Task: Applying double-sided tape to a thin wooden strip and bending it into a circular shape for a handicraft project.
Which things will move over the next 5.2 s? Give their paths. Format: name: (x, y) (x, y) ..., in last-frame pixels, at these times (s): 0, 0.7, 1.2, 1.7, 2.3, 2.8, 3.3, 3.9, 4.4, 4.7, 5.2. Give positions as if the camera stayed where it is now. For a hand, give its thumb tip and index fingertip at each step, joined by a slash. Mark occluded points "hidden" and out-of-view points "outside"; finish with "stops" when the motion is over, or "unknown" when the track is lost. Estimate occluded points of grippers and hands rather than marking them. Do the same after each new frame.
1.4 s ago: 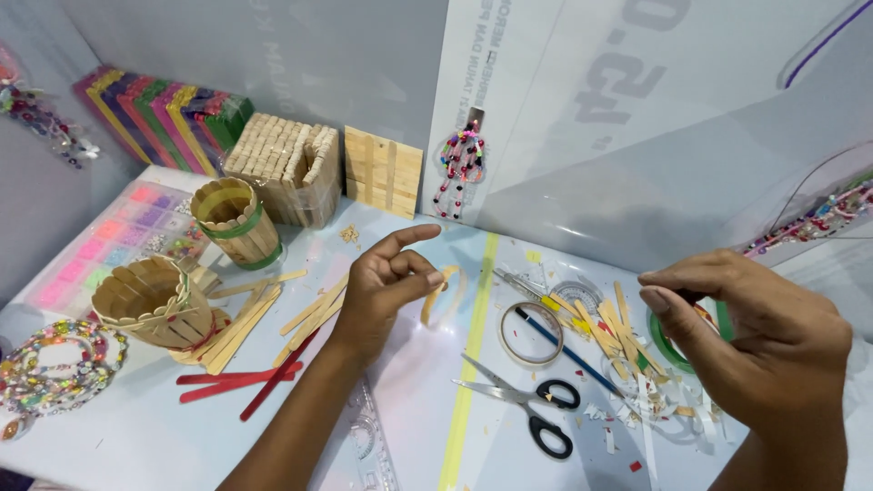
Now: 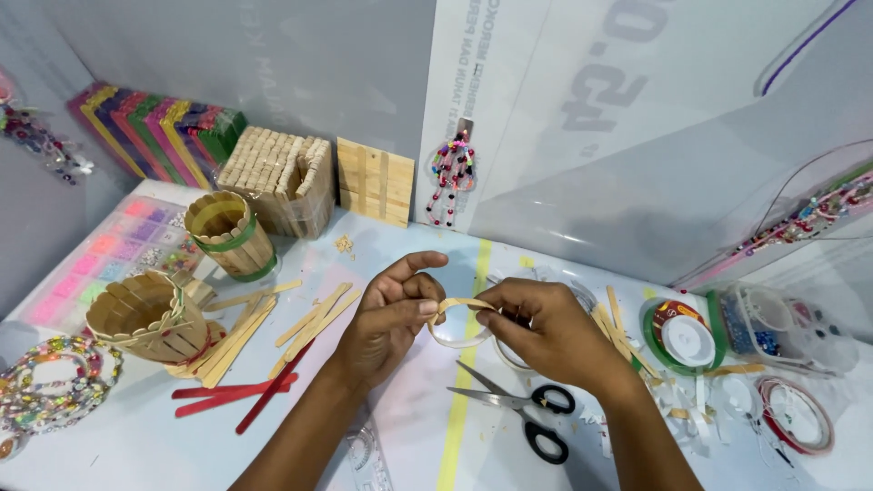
thin wooden strip with tape: (460, 306) (465, 322) (479, 333) (465, 335) (401, 273) (471, 319) (467, 314) (450, 313) (462, 312) (478, 336) (493, 360)
left hand: (431, 309)/(444, 260) (462, 307)/(467, 283) (474, 300)/(475, 283) (436, 276)/(440, 279) (328, 226)/(345, 234) (471, 322)/(475, 322) (465, 314)/(469, 317) (448, 311)/(451, 318) (459, 314)/(461, 322) (475, 337)/(476, 346) (487, 360)/(489, 365)
right hand: (486, 317)/(467, 306) (496, 298)/(493, 291) (485, 309)/(478, 308) (456, 325)/(450, 325) (481, 306)/(467, 301) (488, 308)/(487, 310) (545, 435)/(532, 401) (542, 446)/(523, 400) (523, 429)/(514, 378) (518, 429)/(502, 385) (509, 432)/(497, 387)

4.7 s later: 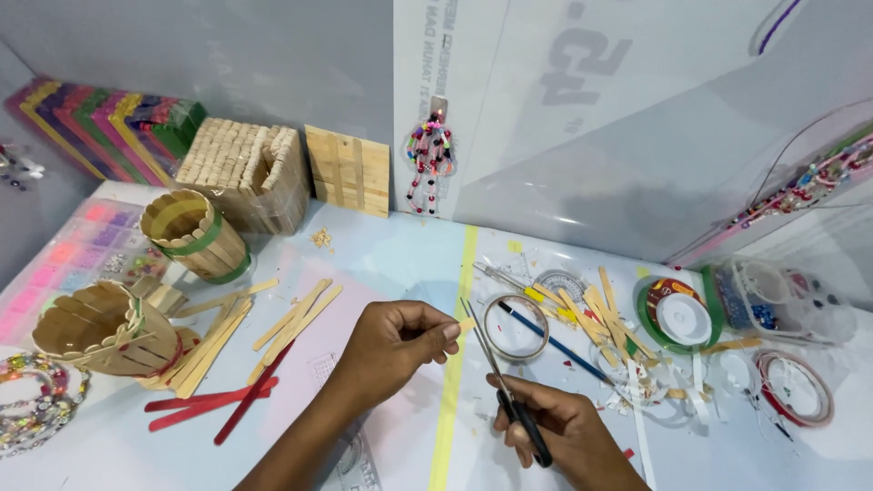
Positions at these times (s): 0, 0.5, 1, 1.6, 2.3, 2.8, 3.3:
thin wooden strip with tape: (461, 327) (479, 351) (477, 349) (466, 351) stops
left hand: (457, 329)/(459, 339) (472, 352)/(475, 357) (472, 351)/(475, 356) (469, 352)/(469, 361) (458, 350)/(466, 354) (464, 350)/(463, 349) (466, 349)/(464, 353)
right hand: (508, 421)/(491, 375) (499, 424)/(486, 377) (496, 423)/(484, 376) (495, 419)/(477, 385) (499, 415)/(484, 379) (490, 430)/(473, 387) (491, 428)/(475, 388)

